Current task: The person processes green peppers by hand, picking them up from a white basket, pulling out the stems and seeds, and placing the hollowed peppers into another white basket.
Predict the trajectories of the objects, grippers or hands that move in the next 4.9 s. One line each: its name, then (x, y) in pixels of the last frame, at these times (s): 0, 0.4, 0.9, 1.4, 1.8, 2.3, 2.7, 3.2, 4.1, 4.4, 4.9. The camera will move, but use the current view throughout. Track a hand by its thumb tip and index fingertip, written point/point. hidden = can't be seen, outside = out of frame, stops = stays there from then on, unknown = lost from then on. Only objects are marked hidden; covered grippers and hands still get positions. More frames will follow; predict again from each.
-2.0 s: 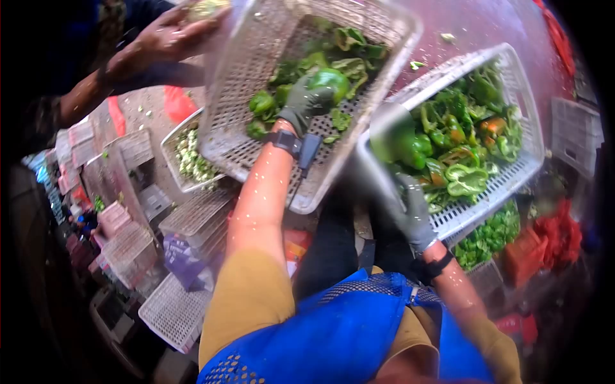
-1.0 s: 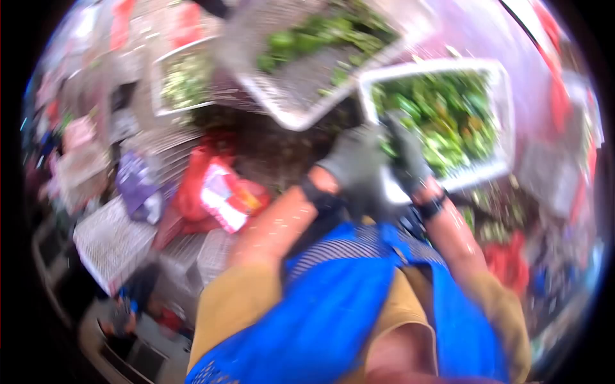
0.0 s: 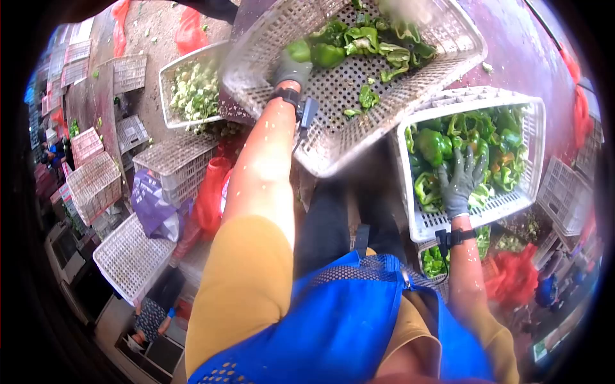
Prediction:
yellowish green bell pepper: (299, 50) (334, 75) (392, 109) (443, 165) (452, 193) (451, 198) (447, 205) (435, 215) hidden hidden hidden
green bell pepper: hidden (292, 75) (292, 75) (292, 75) (292, 75) (292, 75) (292, 75) (292, 75) (298, 57) (297, 60) (395, 122)
left hand: (313, 57)/(295, 44) (334, 75)/(324, 61) (399, 129)/(402, 84) (445, 182)/(455, 152) (449, 200)/(467, 188) (468, 184)/(468, 177) (456, 218)/(480, 206) (452, 207)/(455, 198) (301, 77)/(306, 61) (295, 77)/(308, 62) (401, 125)/(412, 97)
right hand: (445, 164)/(460, 145) (447, 160)/(460, 139) (395, 123)/(412, 98) (475, 188)/(478, 171) (477, 212)/(481, 194) (458, 214)/(470, 198) (457, 223)/(468, 194) (470, 195)/(463, 182) (441, 171)/(452, 156) (435, 170)/(446, 156) (443, 182)/(457, 165)

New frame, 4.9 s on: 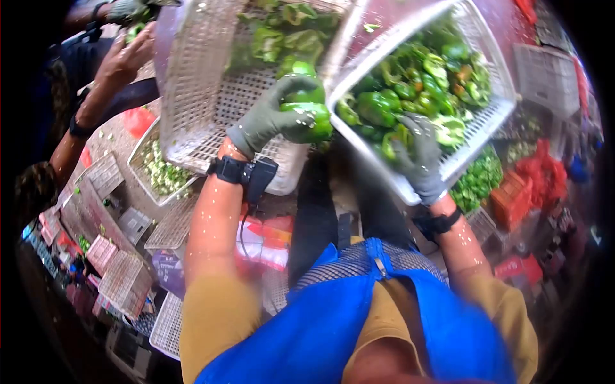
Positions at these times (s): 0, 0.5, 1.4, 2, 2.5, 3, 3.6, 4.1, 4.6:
green bell pepper: (307, 115) (434, 158) (429, 187) hidden hidden hidden hidden hidden hidden
light green bell pepper: (300, 70) (300, 70) (300, 70) (296, 63) (304, 70) (292, 72) (402, 158) (399, 150) (397, 148)
left hand: (312, 116)/(313, 81) (422, 169)/(410, 145) (432, 205)/(426, 187) (303, 69)/(280, 56) (314, 79)/(299, 75) (303, 76)/(294, 67) (410, 189)/(391, 167) (410, 180)/(390, 167) (334, 195)/(327, 172)
right hand: (397, 139)/(402, 115) (422, 174)/(444, 136) (424, 192)/(414, 168) (397, 143)/(395, 117) (390, 146)/(395, 119) (395, 145)/(397, 117) (393, 192)/(389, 144) (408, 150)/(390, 143) (454, 115)/(456, 91)

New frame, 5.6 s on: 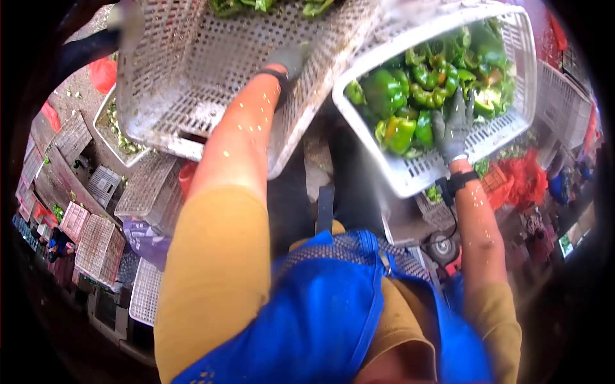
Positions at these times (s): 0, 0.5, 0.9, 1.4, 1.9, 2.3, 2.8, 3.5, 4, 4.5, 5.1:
split green bell pepper: outside outside outside (270, 19) (453, 141) (434, 142) (433, 191) hidden hidden hidden hidden
dark green bell pepper: (385, 91) (385, 91) (385, 91) (385, 91) hidden hidden hidden hidden hidden (425, 348) (436, 248)
left hand: (307, 60)/(307, 47) (438, 79)/(452, 38) outside (269, 41)/(261, 20) (436, 163)/(456, 148) (435, 177)/(439, 169) (436, 215)/(445, 208) (436, 272)/(447, 259) (405, 275)/(409, 256) outside (455, 316)/(469, 276)
right hand: (434, 110)/(459, 86) (436, 110)/(456, 87) (433, 114)/(456, 88) (435, 112)/(458, 85) (483, 139)/(472, 111) (447, 147)/(446, 123) (449, 209)/(457, 173) (431, 262)/(447, 255) (448, 254)/(465, 241) outside (469, 298)/(480, 255)

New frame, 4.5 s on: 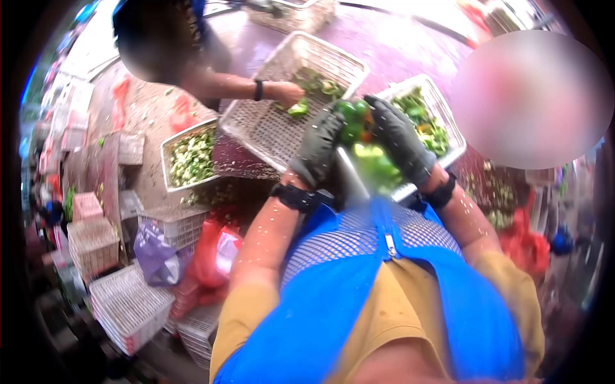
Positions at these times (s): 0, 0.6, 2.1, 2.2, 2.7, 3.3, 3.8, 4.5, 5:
dark green bell pepper: (354, 120) (365, 139) (380, 157) (381, 159) (389, 168) (398, 178) (388, 166) (371, 162) (419, 230)
left hand: (348, 118)/(358, 106) (362, 114)/(371, 119) (381, 128)/(383, 137) (385, 136)/(386, 142) (404, 154)/(404, 162) (404, 166)/(404, 166) (393, 163)/(392, 158) (377, 157)/(376, 155) (415, 213)/(413, 208)
right hand: (373, 112)/(364, 97) (377, 125)/(374, 116) (390, 129)/(391, 127) (391, 131)/(394, 127) (422, 148)/(425, 143) (428, 195)/(426, 192) (404, 164)/(398, 169) (371, 202)/(376, 205) (425, 237)/(421, 238)

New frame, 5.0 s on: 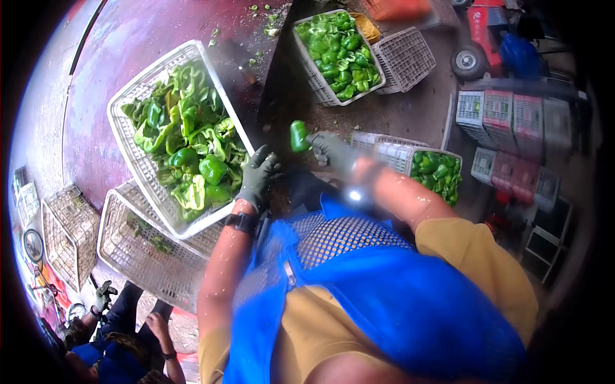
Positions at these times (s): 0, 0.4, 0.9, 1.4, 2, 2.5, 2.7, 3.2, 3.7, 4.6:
dark green bell pepper: (299, 136) (356, 67) hidden hidden hidden hidden hidden hidden hidden hidden
large split green bell pepper: hidden hidden hidden (134, 218) (145, 216) (154, 265) (158, 238) (222, 209) (222, 197) (216, 178)
left hand: (273, 155)/(267, 145) (239, 180)/(238, 176) (213, 236)/(210, 230) (181, 238)/(176, 236) (163, 205)/(155, 198) (160, 251)/(155, 243) (171, 223)/(162, 215) (240, 196)/(213, 185) (228, 184)/(212, 181) (223, 163)/(202, 154)
right hand: (308, 136)/(309, 140) (365, 82)/(368, 90) (255, 180)/(250, 176) (236, 206)/(222, 201) (240, 204)/(222, 201) (238, 208)/(225, 199) (208, 212)/(197, 191) (220, 190)/(223, 182) (210, 159)/(211, 167) (199, 154)/(209, 158)

